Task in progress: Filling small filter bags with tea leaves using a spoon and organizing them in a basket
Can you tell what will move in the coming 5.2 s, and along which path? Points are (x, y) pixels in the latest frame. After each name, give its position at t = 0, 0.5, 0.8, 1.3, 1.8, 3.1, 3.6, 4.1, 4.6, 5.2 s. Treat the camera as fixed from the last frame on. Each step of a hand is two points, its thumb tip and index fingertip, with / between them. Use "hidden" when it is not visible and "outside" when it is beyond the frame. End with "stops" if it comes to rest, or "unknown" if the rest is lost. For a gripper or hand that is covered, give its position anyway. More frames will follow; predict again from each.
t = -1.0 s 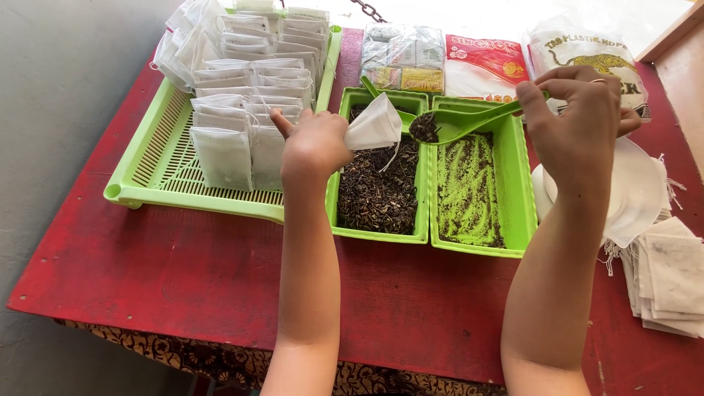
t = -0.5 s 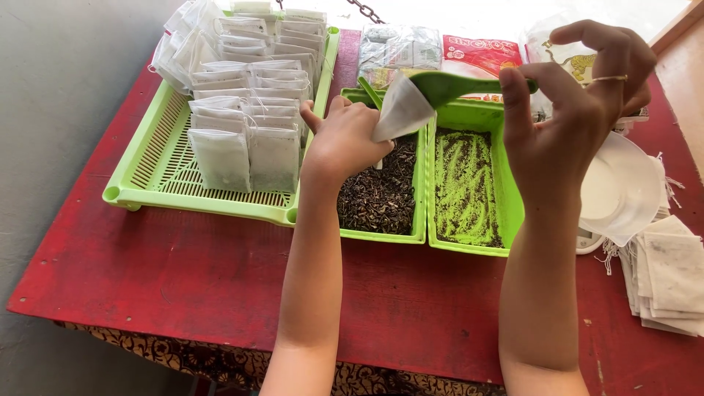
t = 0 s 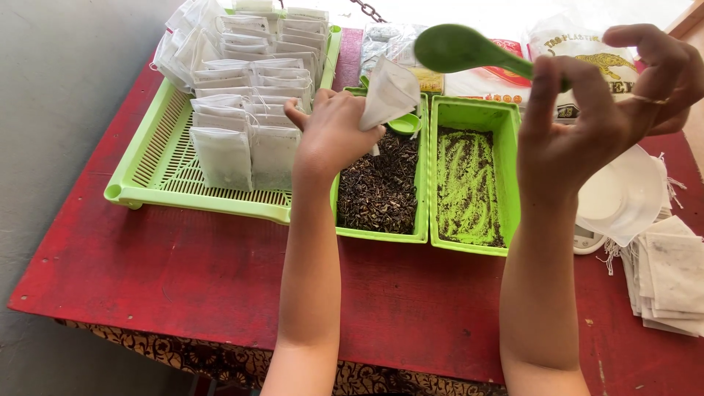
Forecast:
white filter bag: (391, 93) (391, 90) (403, 87) (431, 92) (428, 87) (438, 106) (436, 127) (440, 133) (421, 133) (421, 139)
green plastic soup spoon: (484, 54) (414, 169) (400, 175) stops
left hand: (381, 130)/(373, 135) (376, 126)/(367, 115) (386, 122)/(379, 110) (433, 143)/(406, 84) (424, 118)/(415, 113) (441, 131)/(416, 115) (434, 116)/(426, 105) (433, 130)/(417, 90) (415, 114)/(408, 114) (427, 117)/(420, 116)
right hand: (547, 47)/(541, 77) (434, 138)/(441, 146) (421, 140)/(437, 110) (454, 92)/(462, 99) (443, 120)/(452, 73) (456, 109)/(458, 97) (444, 111)/(456, 110) (438, 111)/(453, 113) (461, 109)/(443, 98) (428, 123)/(445, 120)

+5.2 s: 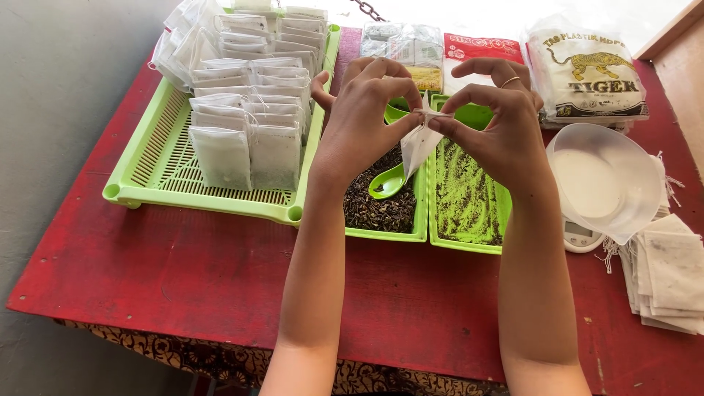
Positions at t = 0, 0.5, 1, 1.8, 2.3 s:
white filter bag: (420, 137) (417, 134) (417, 142) (414, 118) (394, 114)
left hand: (426, 116)/(419, 115) (413, 115)/(412, 115) (418, 121)/(413, 121) (405, 153)/(405, 135) (363, 134)/(367, 128)
right hand: (427, 122)/(444, 118) (439, 127)/(437, 114) (432, 126)/(445, 122) (441, 119)/(456, 115) (425, 131)/(429, 121)

